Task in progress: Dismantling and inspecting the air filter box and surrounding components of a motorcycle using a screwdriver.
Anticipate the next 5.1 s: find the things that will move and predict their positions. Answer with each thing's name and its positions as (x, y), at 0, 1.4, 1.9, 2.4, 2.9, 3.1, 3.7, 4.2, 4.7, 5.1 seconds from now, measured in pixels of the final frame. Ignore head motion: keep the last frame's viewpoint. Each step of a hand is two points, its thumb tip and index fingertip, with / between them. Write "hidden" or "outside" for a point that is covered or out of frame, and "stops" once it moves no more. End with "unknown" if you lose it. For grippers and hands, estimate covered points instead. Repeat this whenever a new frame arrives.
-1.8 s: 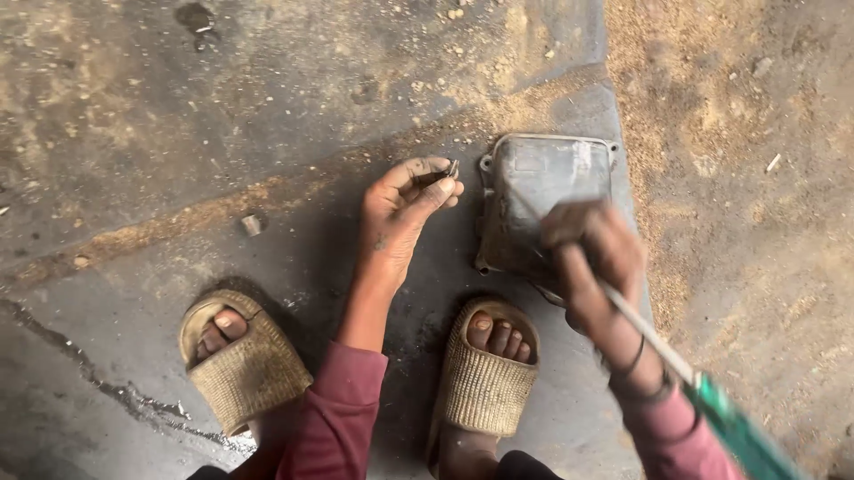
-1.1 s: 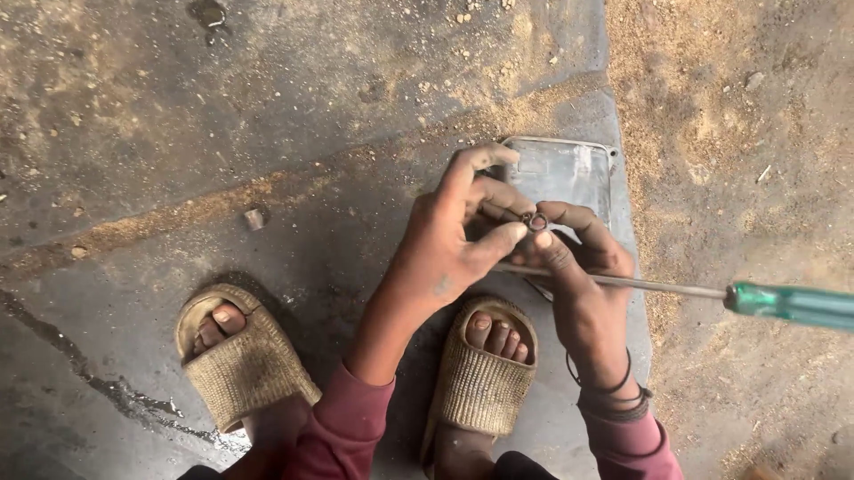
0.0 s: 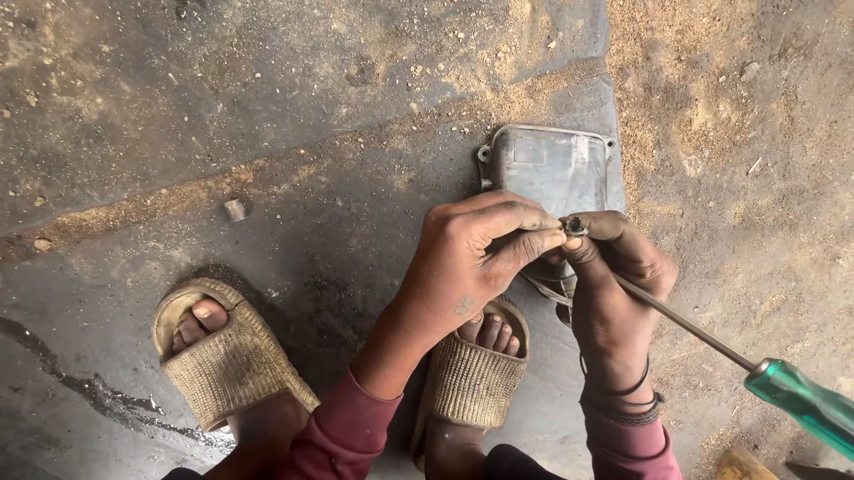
green-handled screwdriver: (727, 352) (628, 208) (616, 202) (582, 228) (552, 368) (556, 347) stops
small wire ring clip: (568, 229) (561, 215) (552, 221) (489, 227) (466, 189) (472, 189) (476, 184) (484, 182) stops
small dark rubber cap: (575, 225) (415, 56) stops
left hand: (558, 239)/(555, 222) (552, 223)/(553, 194) (540, 234)/(545, 197) (480, 238)/(472, 236) (453, 207)/(452, 189) (462, 207)/(462, 192) (474, 193)/(470, 199) (484, 190)/(471, 203) (476, 192)/(475, 165) (477, 205)/(479, 165)
right hand: (564, 236)/(567, 226) (583, 222)/(574, 233) (572, 225)/(563, 241) (547, 249)/(529, 249) (545, 397)/(555, 365) (570, 363)/(595, 317) (534, 283)/(549, 223) (532, 281)/(548, 223) (531, 279)/(551, 223) (527, 283)/(561, 222)

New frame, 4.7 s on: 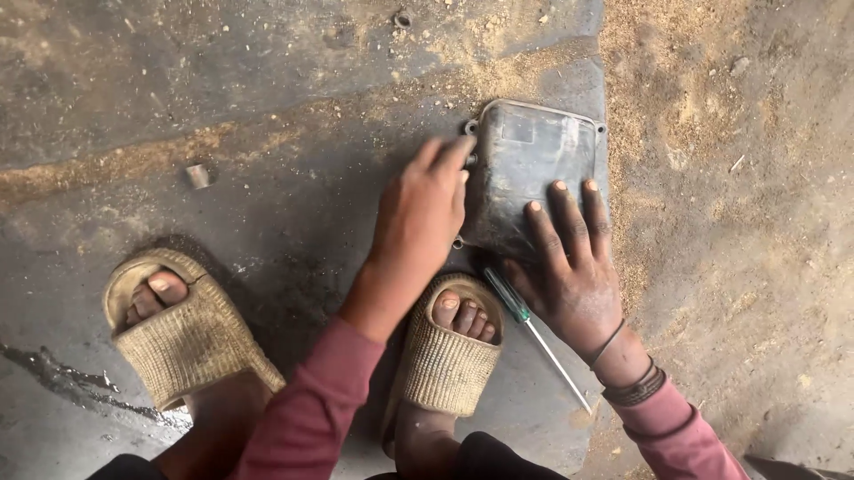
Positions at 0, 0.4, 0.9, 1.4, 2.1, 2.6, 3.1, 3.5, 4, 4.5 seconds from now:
small wire ring clip: (467, 162) (466, 161) (465, 161) (465, 160) (465, 159) (465, 158) (451, 161) (449, 141) hidden hidden
left hand: (458, 171)/(458, 143) (458, 185)/(462, 142) (460, 169)/(454, 152) (461, 178)/(457, 162) (458, 179)/(458, 168) (468, 167)/(465, 147) (443, 164)/(447, 143) (439, 163)/(440, 145) (443, 147)/(443, 132) (447, 172)/(450, 152)
right hand: (510, 265)/(533, 207) (505, 269)/(543, 206) (507, 275)/(554, 215) (501, 271)/(550, 208) (464, 196)/(485, 129) (517, 283)/(584, 215) (533, 269)/(595, 214) stops

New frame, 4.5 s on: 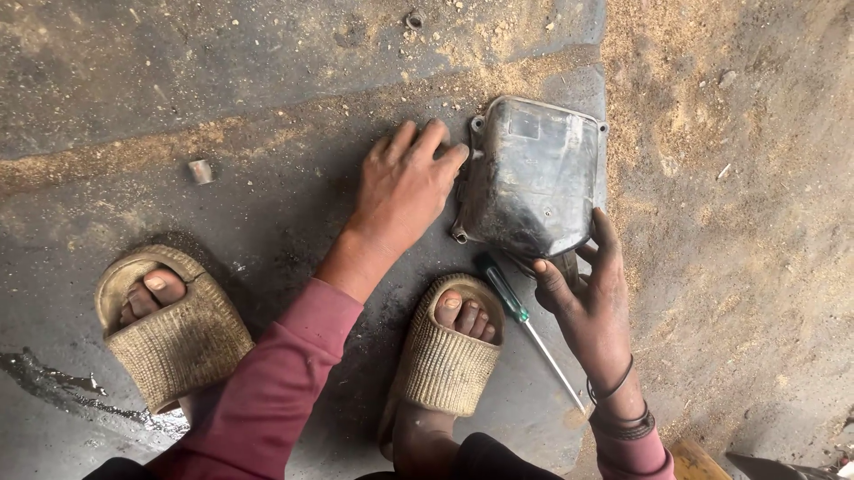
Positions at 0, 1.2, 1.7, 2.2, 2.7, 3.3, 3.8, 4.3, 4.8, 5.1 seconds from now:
small wire ring clip: hidden hidden hidden (557, 289) hidden hidden (543, 310) hidden hidden hidden
left hand: (456, 171)/(460, 151) (552, 270)/(543, 262) (587, 266)/(580, 250) (563, 278)/(562, 272) (556, 267)/(547, 264) (558, 262)/(544, 255) (548, 306)/(541, 301) (558, 290)/(547, 290) (572, 262)/(561, 264) (552, 243)/(540, 242)
right hand: (539, 265)/(602, 213) (573, 275)/(560, 269) (614, 275)/(610, 269) (554, 300)/(577, 270) (542, 281)/(562, 251) (556, 273)/(563, 253) (565, 318)/(560, 329) (578, 283)/(570, 308) (593, 257)/(583, 281) (584, 231)/(571, 257)

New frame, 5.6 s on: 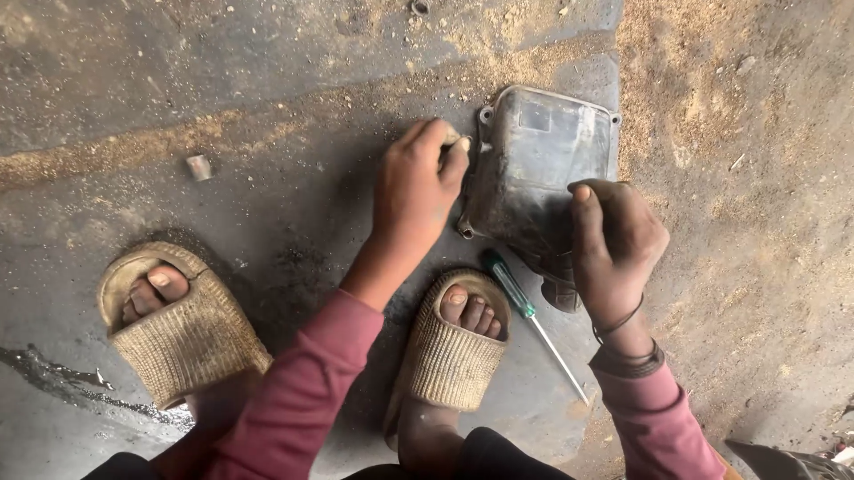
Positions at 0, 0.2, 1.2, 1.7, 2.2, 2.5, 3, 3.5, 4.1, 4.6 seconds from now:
green-handled screwdriver: (538, 327) (538, 327) (538, 327) (538, 327) (556, 352) (561, 343) (809, 389) (748, 362) (612, 328) (660, 400)
dusty plastic air filter box cover with intake tube: (544, 176) (544, 176) (544, 176) (544, 176) (613, 165) (386, 88) (398, 85) (436, 118) (427, 97) (431, 97)
small wire ring clip: (468, 140) (484, 147) hidden hidden hidden (450, 212) stops
left hand: (463, 143)/(450, 147) (476, 146)/(465, 144) (458, 161)/(467, 138) (545, 288)/(627, 236) (589, 261)/(590, 126) (387, 145)/(355, 80) (354, 107)/(243, 17) (391, 147)/(250, 24) (387, 116)/(285, 43) (384, 120)/(292, 48)
right hand: (583, 188)/(580, 191) (582, 185)/(578, 193) (588, 198)/(586, 198) (533, 366)/(549, 328) (550, 358)/(563, 344) (548, 359)/(555, 344) (775, 433)/(771, 422) (739, 345)/(627, 316) (506, 259)/(495, 242) (561, 297)/(539, 285)

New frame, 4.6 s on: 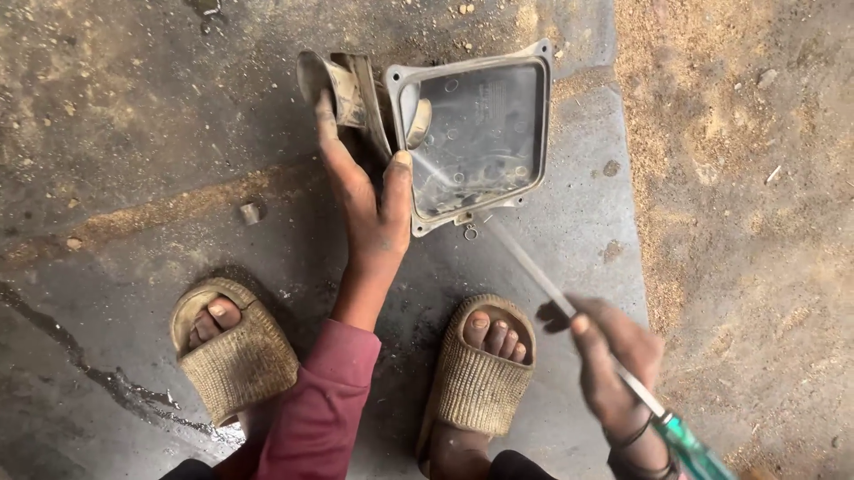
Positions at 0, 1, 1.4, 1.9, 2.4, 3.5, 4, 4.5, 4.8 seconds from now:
green-handled screwdriver: (640, 391) (709, 335) (707, 329) (721, 321) (731, 311) (762, 245) (739, 310) (730, 385) (731, 414)
dusty plastic air filter box cover with intake tube: (443, 133) (450, 132) (450, 131) (451, 132) (449, 131) (457, 134) (497, 149) (481, 151) (486, 152)
left hand: (401, 156)/(324, 105) (415, 152)/(336, 113) (422, 161)/(329, 99) (416, 165)/(329, 97) (420, 164)/(333, 103) (426, 175)/(345, 115) (506, 214)/(450, 171) (491, 211)/(425, 173) (500, 213)/(417, 160)
right hand: (578, 311)/(558, 300) (636, 268)/(613, 239) (642, 269)/(616, 240) (653, 262)/(624, 235) (661, 255)/(631, 229) (564, 188)/(550, 195) (569, 204)/(549, 210) (545, 251)/(520, 250) (528, 268)/(505, 264)

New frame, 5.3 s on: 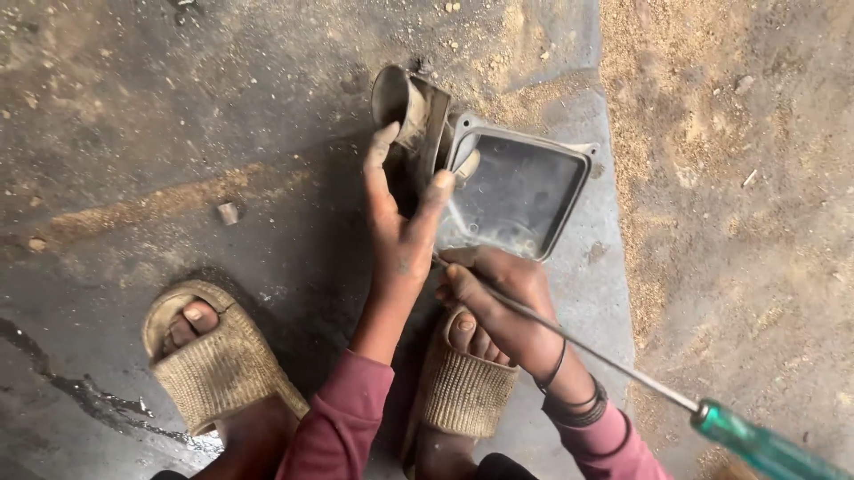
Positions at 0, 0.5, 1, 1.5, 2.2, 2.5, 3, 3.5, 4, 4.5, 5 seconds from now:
green-handled screwdriver: (660, 389) (754, 281) (736, 327) (651, 428) (681, 389) (747, 395) (719, 406) (724, 415) (807, 350) (538, 315) (496, 319)
dusty plastic air filter box cover with intake tube: (491, 180) (484, 183) (485, 209) (500, 212) (493, 207) (504, 213) (518, 224) (516, 235) (480, 229) (490, 239) (511, 231)
left hand: (443, 177)/(396, 126) (449, 165)/(416, 110) (455, 165)/(425, 126) (458, 142)/(433, 98) (474, 146)/(457, 134) (500, 169)/(477, 124) (508, 218)/(483, 114) (558, 237)/(502, 133) (408, 153)/(411, 119) (412, 161)/(406, 149) (401, 171)/(407, 152)
right hand: (459, 266)/(446, 263) (494, 188)/(478, 190) (513, 177)/(504, 174) (464, 296)/(458, 295) (458, 290)/(455, 291) (539, 257)/(526, 255) (586, 243)/(581, 238) (637, 277)/(614, 231) (814, 299)/(733, 314) (541, 342)/(521, 333) (521, 348)/(513, 376)

